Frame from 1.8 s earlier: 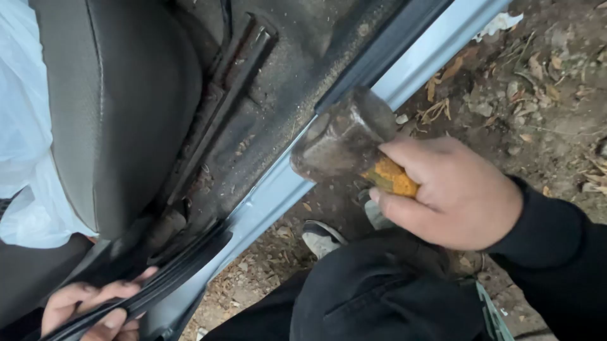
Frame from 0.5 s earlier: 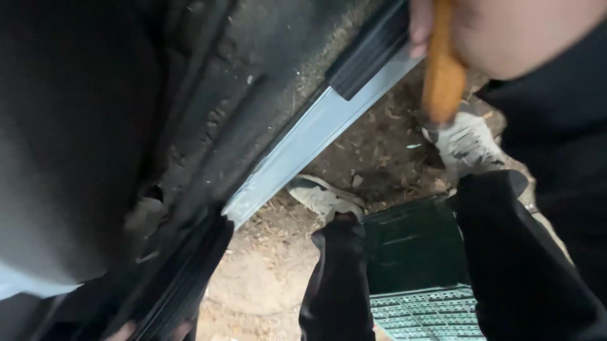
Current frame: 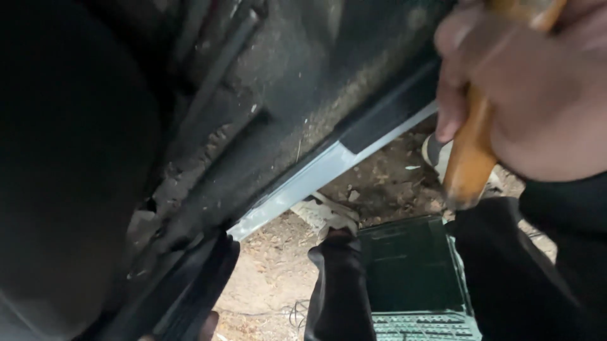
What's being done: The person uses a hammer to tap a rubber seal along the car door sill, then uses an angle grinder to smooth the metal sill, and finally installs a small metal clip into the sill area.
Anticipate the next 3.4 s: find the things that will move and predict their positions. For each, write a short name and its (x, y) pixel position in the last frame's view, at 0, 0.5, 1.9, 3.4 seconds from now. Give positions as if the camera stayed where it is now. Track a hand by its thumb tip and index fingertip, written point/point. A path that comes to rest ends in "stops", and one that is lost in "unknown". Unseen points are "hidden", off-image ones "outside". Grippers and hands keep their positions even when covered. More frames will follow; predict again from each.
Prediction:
small sledgehammer with orange handle: (493, 71) outside (348, 270) (283, 246)
black rubber door seal: hidden (245, 270) (267, 185) (243, 203)
right hand: (458, 29)/(441, 30) (363, 18)/outside (350, 299)/(356, 280) (289, 257)/(284, 255)

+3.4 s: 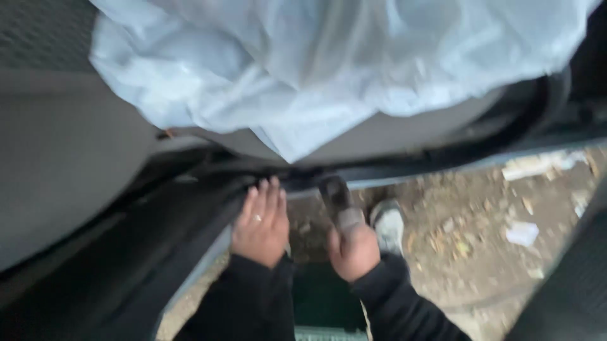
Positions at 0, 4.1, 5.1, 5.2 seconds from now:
small sledgehammer with orange handle: (343, 210) (360, 209) (335, 280) (332, 283)
black rubber door seal: (379, 169) (396, 174) (375, 168) (374, 169)
left hand: (284, 205)/(282, 189) (311, 300)/(306, 284) (285, 194)/(270, 169) (285, 194)/(275, 158)
right hand: (335, 220)/(340, 216) (351, 229)/(363, 226) (324, 298)/(325, 304) (323, 300)/(327, 302)

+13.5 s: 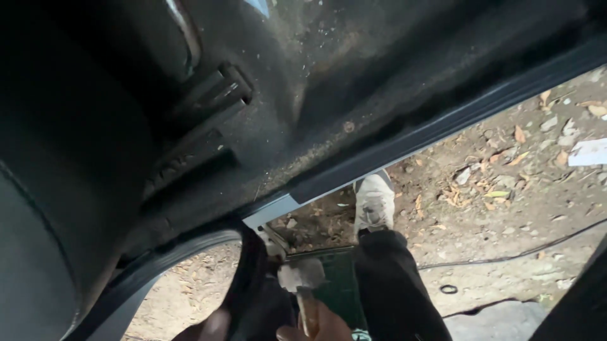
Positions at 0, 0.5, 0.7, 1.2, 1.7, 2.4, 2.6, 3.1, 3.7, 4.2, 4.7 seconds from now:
small sledgehammer with orange handle: hidden hidden hidden (481, 292) (403, 212) (435, 303) (407, 205) (399, 236) (401, 211) (388, 284) (295, 255)
black rubber door seal: hidden (302, 229) (308, 237) (336, 237) (328, 211) (331, 230) (339, 195) (322, 226) (331, 210) (307, 214) (296, 212)

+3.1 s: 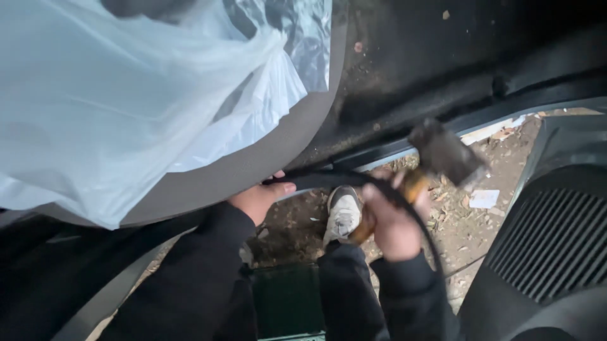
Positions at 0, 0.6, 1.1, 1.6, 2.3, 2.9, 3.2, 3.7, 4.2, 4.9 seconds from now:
small sledgehammer with orange handle: (432, 169) (425, 164) (387, 233) (320, 215) (320, 250) (301, 259) (287, 230) (300, 218) (308, 208) (303, 219)
black rubber door seal: (365, 180) (365, 175) (338, 183) (333, 179) (342, 185) (375, 174) (382, 167) (387, 162) (385, 171) (400, 171)
left hand: (292, 188)/(277, 178) (286, 193)/(270, 184) (282, 191)/(268, 184) (282, 187)/(270, 175) (276, 189)/(274, 184) (349, 151)/(368, 156) (343, 162)/(364, 168) (375, 156)/(382, 157) (355, 165)/(368, 165) (384, 162)/(411, 167)
right hand: (368, 187)/(382, 194) (363, 180)/(370, 186) (359, 238)/(362, 247) (310, 232)/(312, 230) (308, 265)/(308, 259) (294, 270)/(307, 269) (287, 240)/(303, 235) (291, 233)/(306, 221) (303, 226)/(317, 223) (295, 227)/(302, 219)

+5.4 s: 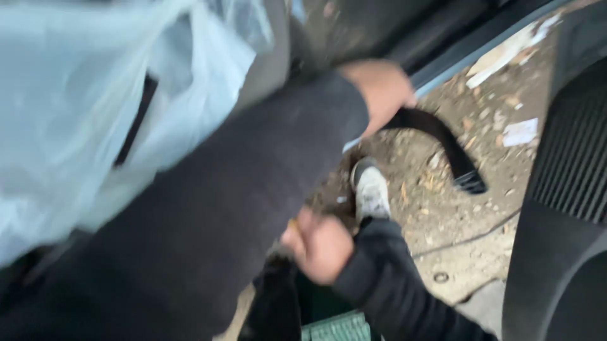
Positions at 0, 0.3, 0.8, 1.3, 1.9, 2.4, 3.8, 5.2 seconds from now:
small sledgehammer with orange handle: (292, 225) (287, 255) (307, 198) (319, 192) (261, 247) (265, 248) (282, 212) (234, 245)
black rubber door seal: (403, 117) (413, 128) (405, 125) (404, 126) (412, 123) (410, 130) (419, 127) (413, 125)
left hand: (379, 121)/(409, 121) (375, 128)/(411, 124) (375, 126)/(407, 120) (380, 123)/(409, 120) (393, 123)/(406, 121) (383, 122)/(410, 118) (389, 139)/(408, 125) (388, 132)/(408, 115)
right hand: (288, 237)/(290, 218) (293, 230)/(292, 209) (298, 212)/(307, 200) (316, 209)/(323, 191) (256, 251)/(268, 248) (256, 257)/(267, 241) (287, 229)/(305, 216) (220, 265)/(229, 260)

